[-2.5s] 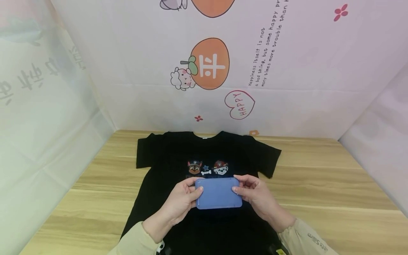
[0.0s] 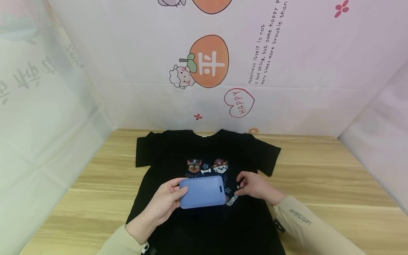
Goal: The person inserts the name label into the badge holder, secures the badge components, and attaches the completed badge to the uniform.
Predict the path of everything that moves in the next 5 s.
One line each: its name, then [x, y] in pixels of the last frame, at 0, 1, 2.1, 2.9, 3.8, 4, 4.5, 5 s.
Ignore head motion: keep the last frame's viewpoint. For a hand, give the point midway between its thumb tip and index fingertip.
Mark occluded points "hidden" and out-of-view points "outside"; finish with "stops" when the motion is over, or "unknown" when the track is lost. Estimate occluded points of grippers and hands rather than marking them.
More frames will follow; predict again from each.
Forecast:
blue badge holder: [203, 193] [202, 192] [204, 187] [204, 187] [206, 194] [207, 196] [211, 203] [212, 204]
metal badge pin clip with clear strap: [235, 197] [232, 195] [231, 180] [230, 182] [227, 182] [226, 182] [221, 187] [218, 188]
left hand: [195, 185] [194, 185] [195, 180] [195, 180] [201, 188] [204, 191] [208, 195] [213, 194]
right hand: [241, 188] [237, 186] [240, 175] [238, 177] [235, 177] [234, 177] [229, 180] [225, 180]

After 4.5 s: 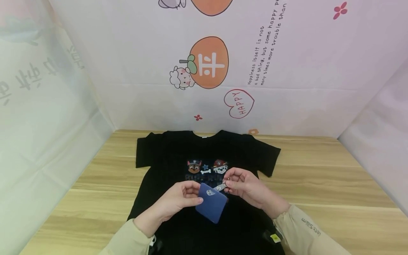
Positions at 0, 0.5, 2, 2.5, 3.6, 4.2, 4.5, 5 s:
blue badge holder: [211, 203] [211, 204] [203, 216] [209, 215] [215, 216] [214, 219] [212, 222] [209, 218]
left hand: [207, 195] [213, 195] [219, 194] [220, 196] [223, 198] stops
right hand: [229, 180] [224, 180] [219, 176] [219, 177] [221, 177] [227, 178] [228, 185] [228, 192]

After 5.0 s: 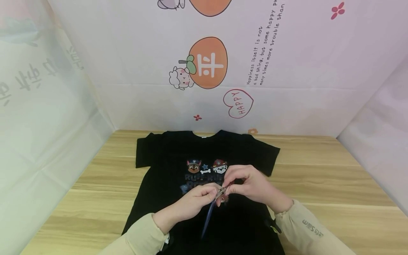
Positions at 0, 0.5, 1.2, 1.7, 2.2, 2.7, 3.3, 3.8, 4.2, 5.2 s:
blue badge holder: [208, 217] [222, 211] [219, 208] [217, 211] [216, 214] [216, 216] [218, 221] [218, 223] [223, 223] [221, 202]
metal badge pin clip with clear strap: [221, 192] [223, 192] [220, 187] [219, 187] [219, 186] [219, 187] [218, 191] [219, 193] [220, 192] [227, 174]
left hand: [223, 198] [227, 192] [225, 183] [224, 181] [223, 177] [221, 177] [221, 180] [221, 182] [221, 184] [230, 166]
right hand: [228, 191] [227, 187] [227, 176] [229, 182] [231, 180] [230, 179] [228, 181] [228, 183] [228, 183] [254, 159]

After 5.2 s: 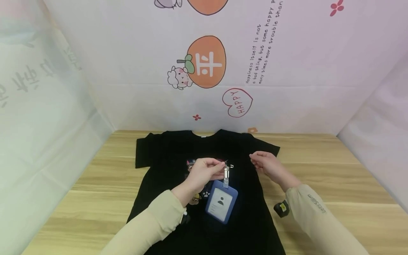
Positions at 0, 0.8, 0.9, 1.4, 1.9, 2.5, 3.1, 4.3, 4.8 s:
blue badge holder: [221, 202] [227, 194] stops
metal badge pin clip with clear strap: [226, 174] [233, 168] [233, 168] [232, 171] [233, 172] [235, 173] [235, 172] [234, 168] [235, 168]
left hand: [229, 166] [235, 161] [235, 161] [235, 164] [237, 166] [239, 167] [240, 167] [239, 162] [240, 162]
right hand: [254, 159] [247, 160] [247, 161] [246, 166] [247, 165] [247, 162] [248, 161] [245, 162] [244, 162]

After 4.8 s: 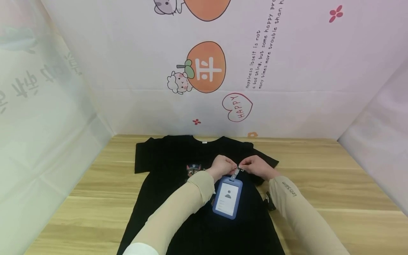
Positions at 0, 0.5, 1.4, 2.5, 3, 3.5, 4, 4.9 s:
blue badge holder: [228, 198] [227, 196] [229, 197] [236, 197] [246, 196] [249, 198] stops
left hand: [240, 166] [238, 165] [237, 160] [239, 162] [239, 163] [238, 166] [238, 166] [214, 160]

